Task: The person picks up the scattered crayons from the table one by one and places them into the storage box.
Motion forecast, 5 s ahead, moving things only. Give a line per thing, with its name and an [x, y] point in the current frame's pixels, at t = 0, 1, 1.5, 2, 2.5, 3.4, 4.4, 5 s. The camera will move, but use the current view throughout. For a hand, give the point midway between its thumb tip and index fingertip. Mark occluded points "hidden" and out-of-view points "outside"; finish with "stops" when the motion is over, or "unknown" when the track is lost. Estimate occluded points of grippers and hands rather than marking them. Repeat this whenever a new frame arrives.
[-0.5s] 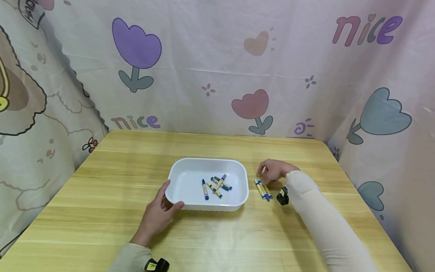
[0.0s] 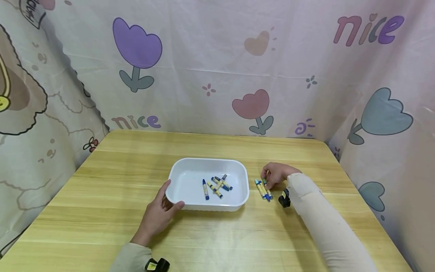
green-tipped crayon with yellow wrapper: [267, 189] [255, 169] [243, 168] [226, 193] stops
blue crayon with yellow wrapper: [264, 191] [264, 191] [264, 191] [264, 191] [264, 191] [264, 191] [266, 180] [257, 173]
right hand: [262, 186] [244, 166] [231, 165] [223, 167] [233, 164] [259, 184] [258, 176] [248, 169]

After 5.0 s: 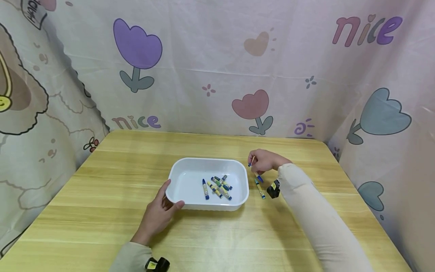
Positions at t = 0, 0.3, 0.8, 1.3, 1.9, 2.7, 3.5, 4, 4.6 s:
blue crayon with yellow wrapper: [256, 173] [250, 171] [237, 171] [223, 183] stops
light blue crayon with yellow wrapper: [260, 190] [260, 190] [260, 190] [260, 190] [260, 190] [260, 189] [262, 184] [258, 175] [249, 171]
right hand: [248, 169] [242, 167] [228, 167] [219, 167] [237, 164] [250, 181] [253, 179] [250, 170] [238, 164]

